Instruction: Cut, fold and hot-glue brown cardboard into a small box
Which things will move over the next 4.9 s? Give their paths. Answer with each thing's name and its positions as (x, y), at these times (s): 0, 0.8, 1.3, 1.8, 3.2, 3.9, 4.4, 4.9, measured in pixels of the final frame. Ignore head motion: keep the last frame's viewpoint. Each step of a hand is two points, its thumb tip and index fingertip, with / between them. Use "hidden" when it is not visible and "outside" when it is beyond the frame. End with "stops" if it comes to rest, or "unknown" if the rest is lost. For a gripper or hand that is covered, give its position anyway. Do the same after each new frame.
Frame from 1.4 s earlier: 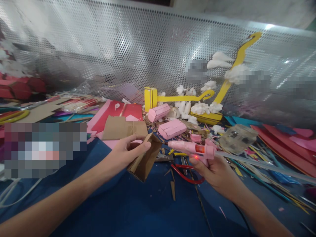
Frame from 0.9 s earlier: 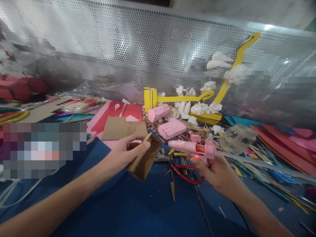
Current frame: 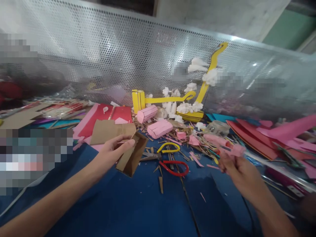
small brown cardboard box: (132, 155) (131, 153) (131, 154) (132, 147) (142, 155) (142, 156) stops
pink hot glue gun: (227, 147) (235, 165) (235, 164) (231, 167) stops
left hand: (135, 139)/(134, 138) (134, 139)/(132, 137) (133, 140)/(131, 138) (132, 136)/(131, 135) (142, 155)/(142, 144) (143, 158)/(143, 146) (143, 159)/(143, 147) (143, 159)/(143, 148)
right hand: (220, 153)/(222, 169) (229, 166)/(225, 170) (226, 168)/(230, 169) (192, 186)/(187, 177) (153, 152)/(153, 162) (151, 154)/(149, 155) (151, 156)/(150, 165) (151, 157)/(149, 165)

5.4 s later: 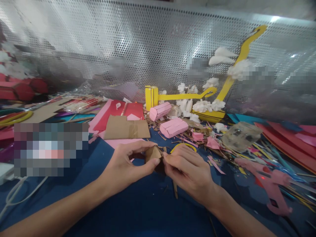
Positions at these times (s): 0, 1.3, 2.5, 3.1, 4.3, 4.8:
small brown cardboard box: (156, 158) (156, 158) (161, 155) (164, 155) (163, 157) (153, 139)
left hand: (159, 160)/(158, 147) (156, 159)/(156, 146) (160, 152)/(153, 149) (159, 171)/(160, 143) (157, 172)/(155, 144) (134, 130)/(138, 123)
right hand: (167, 157)/(164, 167) (167, 158)/(167, 168) (156, 159)/(160, 147) (162, 162)/(164, 148) (158, 166)/(160, 148) (175, 156)/(182, 125)

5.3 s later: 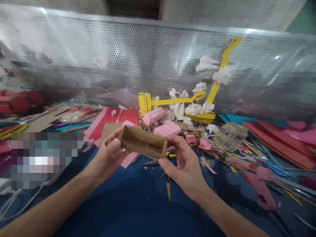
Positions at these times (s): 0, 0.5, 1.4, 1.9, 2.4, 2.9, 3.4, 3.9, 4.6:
small brown cardboard box: (143, 142) (144, 142) (149, 152) (150, 153) (150, 151) (151, 144) (144, 148) (144, 156) (146, 162)
left hand: (121, 137)/(129, 130) (122, 139)/(129, 127) (133, 141)/(140, 142) (133, 141)/(140, 143) (132, 141)/(139, 141) (136, 146)/(134, 133) (143, 162)/(136, 139) (145, 167)/(143, 146) (146, 175)/(145, 151)
right hand: (160, 158)/(164, 140) (161, 159)/(165, 142) (156, 163)/(160, 148) (156, 163)/(159, 151) (151, 166)/(161, 145) (161, 152)/(165, 136) (160, 148)/(166, 133) (145, 171)/(151, 143) (148, 171)/(150, 151)

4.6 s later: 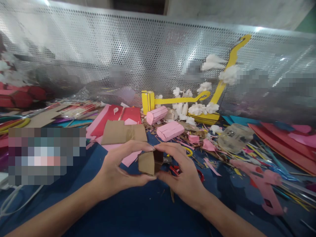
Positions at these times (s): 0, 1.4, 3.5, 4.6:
small brown cardboard box: (150, 162) (150, 161) hidden (139, 147)
right hand: (152, 171)/(155, 150) (151, 172)/(154, 151) (174, 160)/(178, 161) (154, 161)/(152, 146)

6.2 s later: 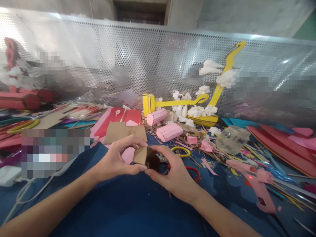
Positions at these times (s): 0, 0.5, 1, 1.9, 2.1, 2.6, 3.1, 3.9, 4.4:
small brown cardboard box: (146, 157) (147, 157) (149, 152) (149, 141) (145, 143) (131, 136) (128, 132) (130, 134) (129, 134)
scissors with red and yellow handles: (168, 159) (168, 159) (168, 159) (168, 159) (168, 159) (168, 159) (172, 150) (162, 149) (162, 148)
left hand: (143, 169)/(146, 148) (144, 172)/(146, 142) (146, 162)/(150, 145) (130, 144)/(144, 131) (145, 150)/(149, 137) (131, 130)/(136, 131) (131, 130)/(133, 129) (134, 143)/(136, 133) (135, 144)/(135, 132)
right hand: (146, 171)/(148, 151) (147, 169)/(149, 150) (150, 166)/(154, 143) (166, 142)/(162, 139) (158, 145)/(161, 145) (184, 159)/(176, 151) (187, 157)/(178, 148) (168, 166)/(167, 149) (168, 164)/(167, 148)

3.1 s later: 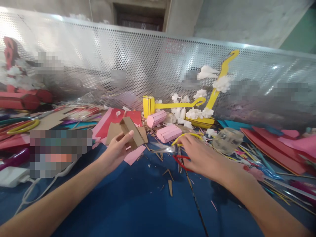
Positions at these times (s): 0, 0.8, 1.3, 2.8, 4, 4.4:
small brown cardboard box: (131, 133) (134, 135) (134, 136) (136, 137) stops
scissors with red and yellow handles: (174, 150) (166, 150) (165, 149) (165, 150) (170, 149) (166, 150)
left hand: (134, 131)/(136, 130) (139, 144)/(140, 134) (140, 144)/(139, 133) (141, 147)/(142, 136) (141, 146)/(141, 136) (140, 146)/(138, 135)
right hand: (187, 157)/(178, 149) (170, 165)/(168, 150) (169, 163)/(168, 149) (169, 165)/(169, 151) (163, 169)/(173, 151) (168, 164)/(170, 151)

